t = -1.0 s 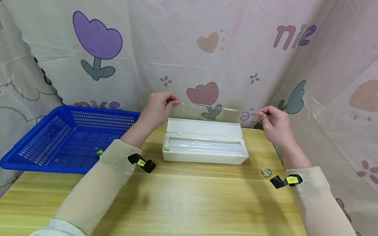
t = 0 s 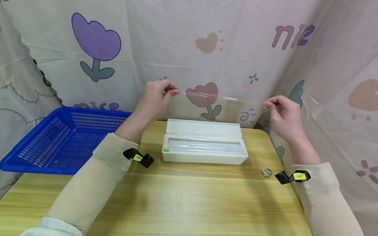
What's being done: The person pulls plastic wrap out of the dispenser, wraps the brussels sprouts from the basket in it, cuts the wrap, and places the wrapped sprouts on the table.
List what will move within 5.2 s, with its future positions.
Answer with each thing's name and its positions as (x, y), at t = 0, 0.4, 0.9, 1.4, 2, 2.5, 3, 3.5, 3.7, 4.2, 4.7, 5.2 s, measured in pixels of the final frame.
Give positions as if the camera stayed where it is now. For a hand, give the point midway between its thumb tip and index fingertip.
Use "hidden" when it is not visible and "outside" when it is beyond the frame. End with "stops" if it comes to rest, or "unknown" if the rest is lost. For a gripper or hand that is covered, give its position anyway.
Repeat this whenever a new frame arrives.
clear plastic wrap sheet: (214, 116) (215, 113) (216, 110) (217, 107) (221, 124) (220, 149) (215, 171) (209, 190) (207, 190) (203, 192) stops
left hand: (174, 91) (174, 87) (175, 79) (175, 75) (173, 107) (165, 152) (163, 188) (160, 219) (159, 221) (159, 228) (160, 233) (160, 232)
right hand: (265, 103) (268, 99) (273, 94) (277, 90) (286, 120) (289, 157) (283, 195) (260, 224) (252, 228) (239, 223) (234, 224) (234, 225)

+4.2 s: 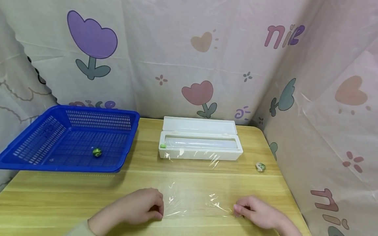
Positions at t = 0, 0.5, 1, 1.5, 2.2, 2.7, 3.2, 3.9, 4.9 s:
green brussels sprout: (97, 152) (97, 152) (97, 152) (97, 152) (97, 152) (97, 152) (97, 153) (99, 146) (143, 140)
left hand: (157, 222) (157, 226) (158, 225) (149, 199) (104, 128) (95, 132) (94, 149) (94, 146) (138, 139)

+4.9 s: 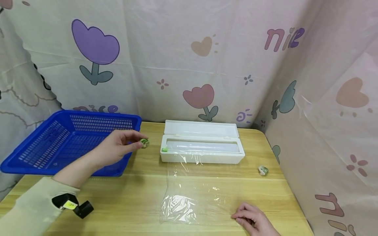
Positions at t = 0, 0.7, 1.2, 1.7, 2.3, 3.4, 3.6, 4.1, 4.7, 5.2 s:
clear plastic wrap sheet: (201, 191) (201, 191) (201, 191) (201, 191) (201, 191) (201, 184) (201, 183) stops
green brussels sprout: (144, 143) (178, 178) (197, 198) (202, 206) (201, 201) stops
left hand: (139, 143) (175, 183) (196, 202) (202, 213) (178, 220) (166, 203) (165, 202) (164, 201) (181, 196) (196, 202)
right hand: (232, 222) (232, 222) (232, 222) (232, 221) (231, 226) (230, 204) (230, 205) (234, 199) (219, 194) (197, 205)

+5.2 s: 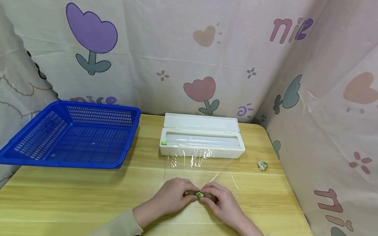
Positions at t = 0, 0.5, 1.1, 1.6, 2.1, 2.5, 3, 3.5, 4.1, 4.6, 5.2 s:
clear plastic wrap sheet: (200, 176) (200, 172) (201, 167) (201, 164) (201, 162) (199, 160) (199, 160) (196, 163) (202, 165) stops
green brussels sprout: (200, 195) (200, 188) (200, 182) (199, 176) (199, 171) (198, 168) stops
left hand: (195, 197) (196, 192) (196, 184) (195, 180) (193, 174) (194, 171) (193, 169) (181, 154) (163, 140) stops
right hand: (196, 200) (197, 190) (196, 185) (196, 179) (195, 174) (194, 170) (194, 168) (194, 169) (197, 167) (191, 163) (174, 151)

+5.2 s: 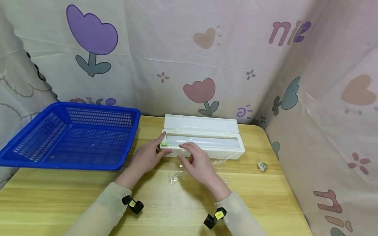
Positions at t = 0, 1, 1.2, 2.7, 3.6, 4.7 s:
green slide cutter: (164, 144) (163, 145) (163, 144) (192, 146) (232, 147) (241, 148)
right hand: (174, 152) (157, 144) (157, 144) (187, 147) (229, 149) (237, 150)

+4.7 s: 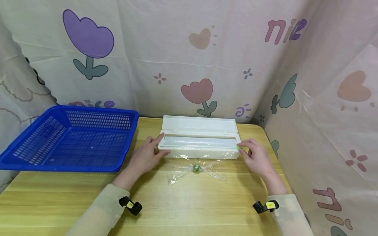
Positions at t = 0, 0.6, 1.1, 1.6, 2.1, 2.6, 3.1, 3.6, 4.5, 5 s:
clear plastic wrap sheet: (197, 167) (196, 166) (194, 173) (194, 174) (189, 171) (183, 170) (186, 172) (185, 173) (185, 175) (189, 177)
green brussels sprout: (197, 168) (197, 168) (196, 170) (196, 171) (192, 171) stops
left hand: (162, 142) (165, 157) (162, 184) (164, 189) (173, 178) (175, 182) (188, 176) stops
right hand: (235, 149) (229, 157) (230, 185) (227, 185) (201, 168) (187, 174) stops

